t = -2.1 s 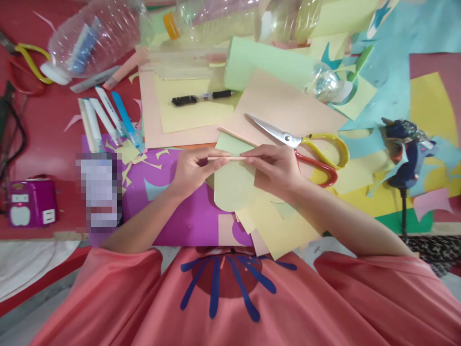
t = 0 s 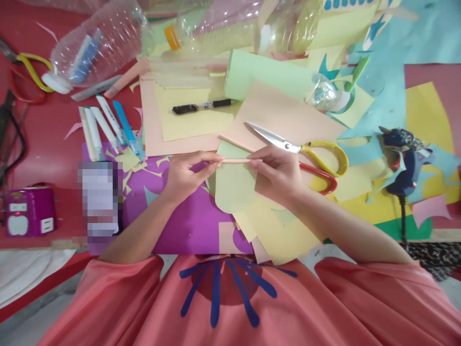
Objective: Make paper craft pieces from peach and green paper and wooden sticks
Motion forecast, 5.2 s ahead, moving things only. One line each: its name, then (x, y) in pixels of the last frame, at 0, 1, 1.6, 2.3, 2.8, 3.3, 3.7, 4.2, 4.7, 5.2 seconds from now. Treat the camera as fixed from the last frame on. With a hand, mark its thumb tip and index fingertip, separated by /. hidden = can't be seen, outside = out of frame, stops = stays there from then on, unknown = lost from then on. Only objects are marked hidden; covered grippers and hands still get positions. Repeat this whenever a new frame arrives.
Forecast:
green rounded paper piece with stick: (236, 164) (235, 164) (237, 166) (227, 181) (191, 164) stops
green rounded paper piece with stick: (235, 180) (235, 180) (235, 180) (211, 155) (191, 135) (181, 136) stops
peach paper sheet: (287, 125) (287, 125) (287, 125) (287, 125) (287, 125) (275, 149) (277, 154) (274, 153) (258, 176) (247, 196)
scissors with red and yellow handles: (300, 151) (300, 151) (300, 151) (297, 158) (301, 164) (357, 179) (357, 180) (350, 187) (353, 180) (353, 180)
left hand: (220, 163)/(223, 162) (219, 162)/(218, 160) (225, 167)/(224, 137) (223, 154)/(237, 147) (180, 130)/(194, 121) (238, 186)/(249, 181) (236, 188)/(244, 189) (245, 228)/(250, 219) (217, 220)/(216, 203) (210, 183)/(214, 166)
right hand: (247, 163)/(246, 163) (247, 164)/(249, 163) (248, 163)/(247, 164) (268, 152)/(261, 146) (296, 164)/(291, 161) (348, 175)/(347, 172) (347, 178)/(349, 175) (315, 154)/(323, 132) (305, 151)/(306, 150) (298, 189)/(293, 184)

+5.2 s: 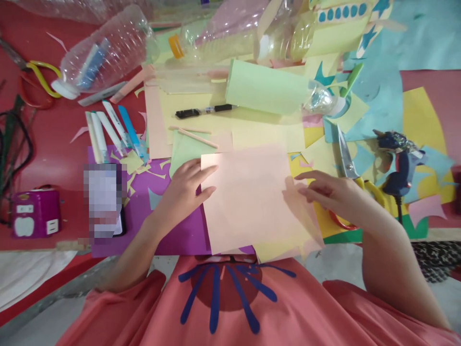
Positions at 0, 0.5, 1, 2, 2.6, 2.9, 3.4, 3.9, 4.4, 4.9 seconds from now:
green rounded paper piece with stick: (189, 149) (189, 149) (189, 149) (189, 149) (189, 149) (189, 149) (189, 149) (165, 164) (152, 179) (166, 174)
green rounded paper piece with stick: (186, 139) (186, 139) (186, 139) (186, 139) (186, 139) (186, 139) (186, 139) (191, 150) (191, 135) (191, 135)
peach paper sheet: (249, 197) (231, 174) (246, 189) (237, 160) (255, 183) (251, 184) (247, 186) (249, 190) (250, 189) (248, 195)
left hand: (212, 185)/(216, 168) (198, 180)/(189, 149) (224, 230)/(198, 190) (201, 186)/(194, 159) (235, 226)/(247, 197) (246, 225)/(255, 198) (241, 213)/(252, 191) (203, 173)/(203, 172) (200, 163)/(186, 133) (240, 194)/(242, 164)
right hand: (298, 190)/(293, 185) (281, 175)/(281, 177) (277, 169)/(287, 165) (289, 159)/(297, 159) (297, 150)/(294, 153) (287, 148)/(270, 146) (278, 149)/(254, 143) (283, 163)/(263, 161) (293, 159)/(271, 156) (274, 169)/(255, 164)

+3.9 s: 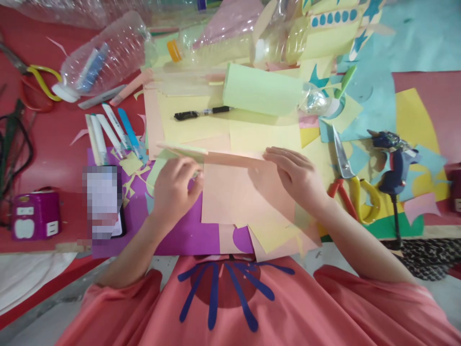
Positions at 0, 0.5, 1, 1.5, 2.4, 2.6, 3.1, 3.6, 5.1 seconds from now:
green rounded paper piece with stick: (164, 165) (151, 181) (165, 175) stops
green rounded paper piece with stick: (189, 151) (190, 136) stops
left hand: (201, 174)/(201, 173) (198, 164)/(185, 135) (238, 194)/(239, 164) (238, 202)/(239, 174) (243, 198)/(239, 168) (245, 193)/(240, 163) (245, 192)/(238, 159) (245, 192)/(237, 159) (243, 190)/(240, 162)
right hand: (279, 163)/(261, 161) (289, 160)/(267, 156) (271, 169)/(253, 165) (245, 198)/(246, 167) (247, 189)/(244, 161) (247, 182)/(238, 162) (243, 182)/(237, 160) stops

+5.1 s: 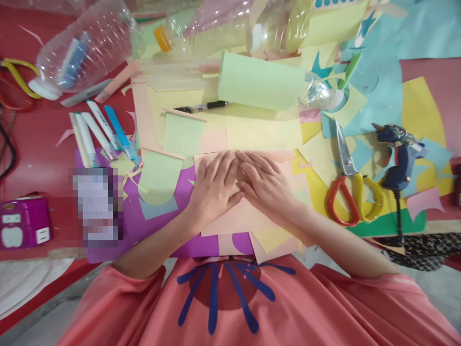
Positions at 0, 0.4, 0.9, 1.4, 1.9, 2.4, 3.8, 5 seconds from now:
peach paper sheet: (243, 193) (245, 193) (247, 191) (246, 191) (246, 191) (247, 192) (227, 116) (208, 95)
left hand: (241, 189)/(237, 161) (242, 190)/(236, 161) (241, 190)/(236, 161) (222, 186)/(219, 165) (235, 185)/(232, 165) (232, 182)/(235, 165) (163, 161)/(171, 158) (205, 178)/(201, 158)
right hand: (239, 181)/(234, 161) (248, 179)/(247, 155) (278, 167)/(278, 156) (278, 172)/(285, 177) (264, 173)/(265, 172) (269, 171)/(266, 162) (351, 193)/(354, 173) unknown

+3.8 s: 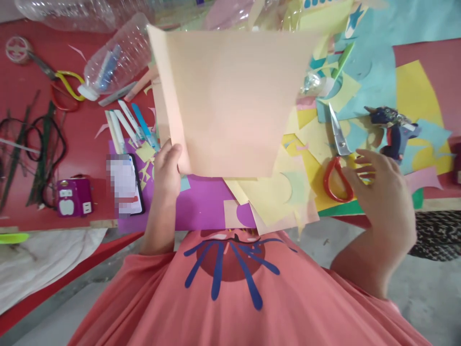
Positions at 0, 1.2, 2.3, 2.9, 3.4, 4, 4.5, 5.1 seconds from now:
peach paper sheet: (229, 104) (214, 87) (218, 95) (217, 92) (215, 92) (216, 96) (221, 96) (230, 98)
scissors with red and yellow handles: (343, 157) hidden (283, 200) (279, 199) (278, 198) (280, 198) (281, 201) (274, 200)
left hand: (179, 142)/(185, 141) (212, 157)/(209, 143) (210, 159)/(208, 141) (211, 160)/(209, 146) (211, 161)/(210, 155) (213, 165)/(211, 152) (217, 163)/(214, 160) (221, 167)/(218, 160)

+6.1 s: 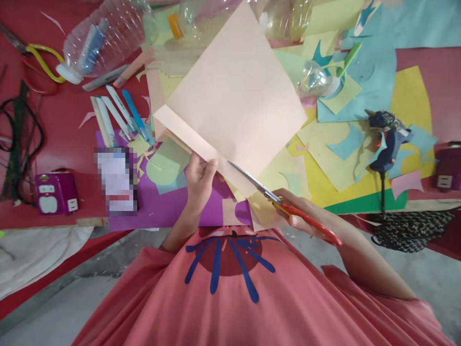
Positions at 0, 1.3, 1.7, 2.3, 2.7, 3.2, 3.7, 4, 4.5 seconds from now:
peach paper sheet: (233, 104) (239, 111) (244, 118) (248, 123) (248, 122) (248, 121) (254, 130) stops
scissors with red and yellow handles: (278, 201) (270, 200) (280, 200) (274, 199) (270, 197) (270, 198) (270, 197) (266, 196) (264, 196)
left hand: (217, 158)/(213, 152) (223, 165)/(216, 149) (218, 158)/(212, 146) (228, 165)/(219, 151) (227, 164)/(220, 152) (226, 165)/(218, 149) (234, 172)/(230, 152) (235, 171)/(228, 147) (233, 170)/(224, 151)
right hand: (288, 217)/(268, 204) (276, 216)/(259, 200) (284, 217)/(270, 203) (288, 217)/(263, 204) (281, 213)/(262, 203) (278, 214)/(261, 204) (287, 213)/(258, 202) (278, 210)/(256, 202) (270, 212)/(254, 200)

